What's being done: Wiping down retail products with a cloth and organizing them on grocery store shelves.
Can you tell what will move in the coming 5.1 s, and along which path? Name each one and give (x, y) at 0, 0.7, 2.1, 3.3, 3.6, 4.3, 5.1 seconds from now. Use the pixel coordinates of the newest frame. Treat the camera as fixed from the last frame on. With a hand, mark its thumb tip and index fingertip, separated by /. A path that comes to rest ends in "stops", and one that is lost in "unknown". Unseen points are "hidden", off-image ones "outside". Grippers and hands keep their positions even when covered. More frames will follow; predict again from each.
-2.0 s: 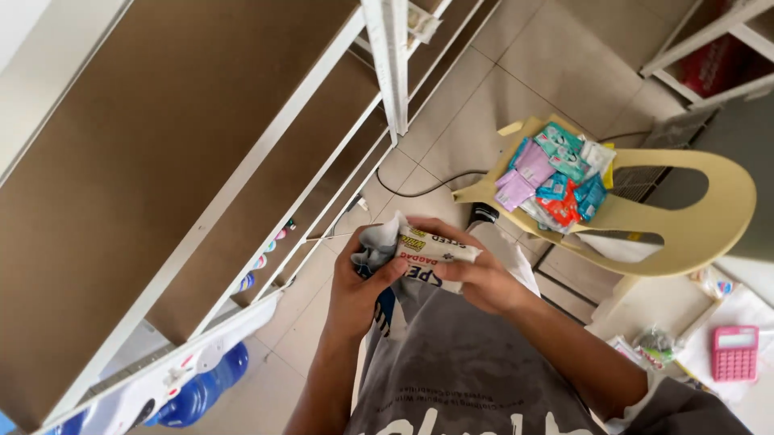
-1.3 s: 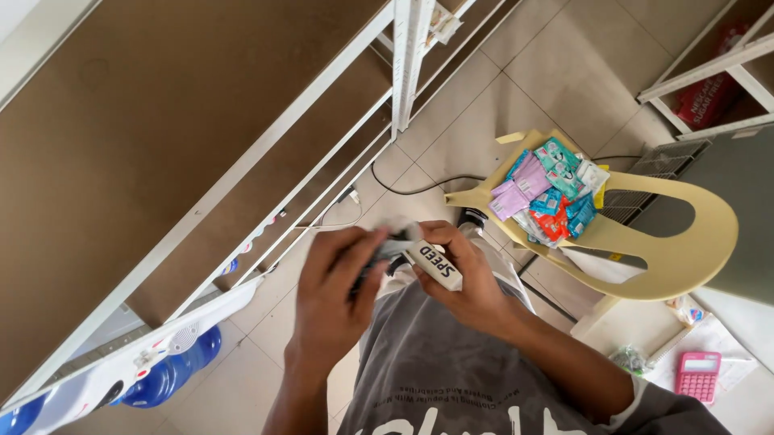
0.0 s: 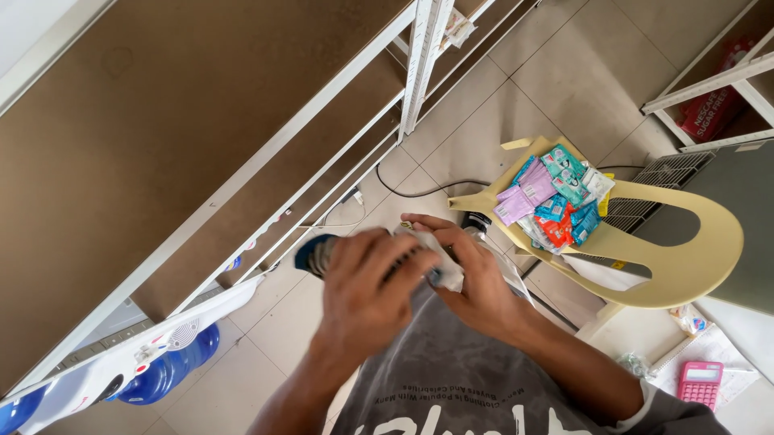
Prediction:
white Speed detergent bar: (435, 255) (442, 267) (447, 252) (454, 244) (453, 243) (466, 244) (476, 248)
striped blue and white cloth: (363, 256) (372, 265) (373, 252) (394, 260) (392, 257) (414, 234) (430, 205)
left hand: (419, 254)/(432, 255) (415, 264)/(436, 263) (408, 242)/(429, 236) (434, 257)/(449, 247) (458, 284)/(473, 278) (451, 254)/(450, 216) (469, 244)/(464, 184)
right hand: (428, 283)/(421, 243) (435, 292)/(428, 255) (476, 235)/(438, 224) (485, 224)/(439, 209) (484, 223)/(425, 208) (490, 221)/(464, 208) (492, 226)/(456, 204)

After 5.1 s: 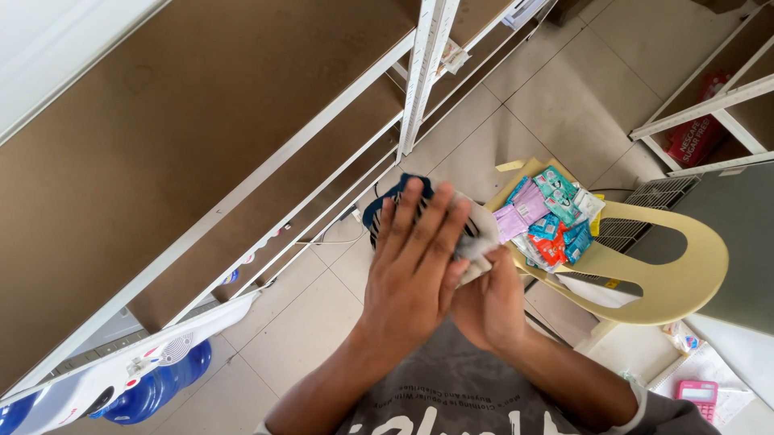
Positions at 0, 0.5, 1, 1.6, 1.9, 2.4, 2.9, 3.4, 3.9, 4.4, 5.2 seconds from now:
white Speed detergent bar: (472, 263) (449, 245) (446, 248) (461, 234) (461, 282) (479, 281) (498, 280) (514, 246) (528, 218) (523, 212) (514, 199)
striped blue and white cloth: (429, 221) (395, 210) (416, 245) (454, 273) (440, 244) (467, 249) (448, 287) (546, 256) (528, 252) (509, 218) (442, 287)
left hand: (467, 259)/(462, 202) (405, 215)/(395, 189) (454, 248)/(428, 227) (475, 315)/(477, 242) (450, 274)/(462, 216) (477, 289)/(483, 231) (426, 317)/(452, 231) (604, 310)/(589, 256) (581, 307)/(567, 259) (561, 267)/(544, 227) (442, 293)/(440, 276)
right hand: (487, 243)/(453, 222) (452, 241)/(442, 217) (450, 249)/(447, 205) (478, 223)/(449, 205) (463, 247)/(441, 246) (481, 237)/(448, 215) (544, 227)/(466, 214) (589, 214)/(521, 199) (542, 219)/(516, 197) (543, 196)/(510, 189) (516, 178)/(508, 165)

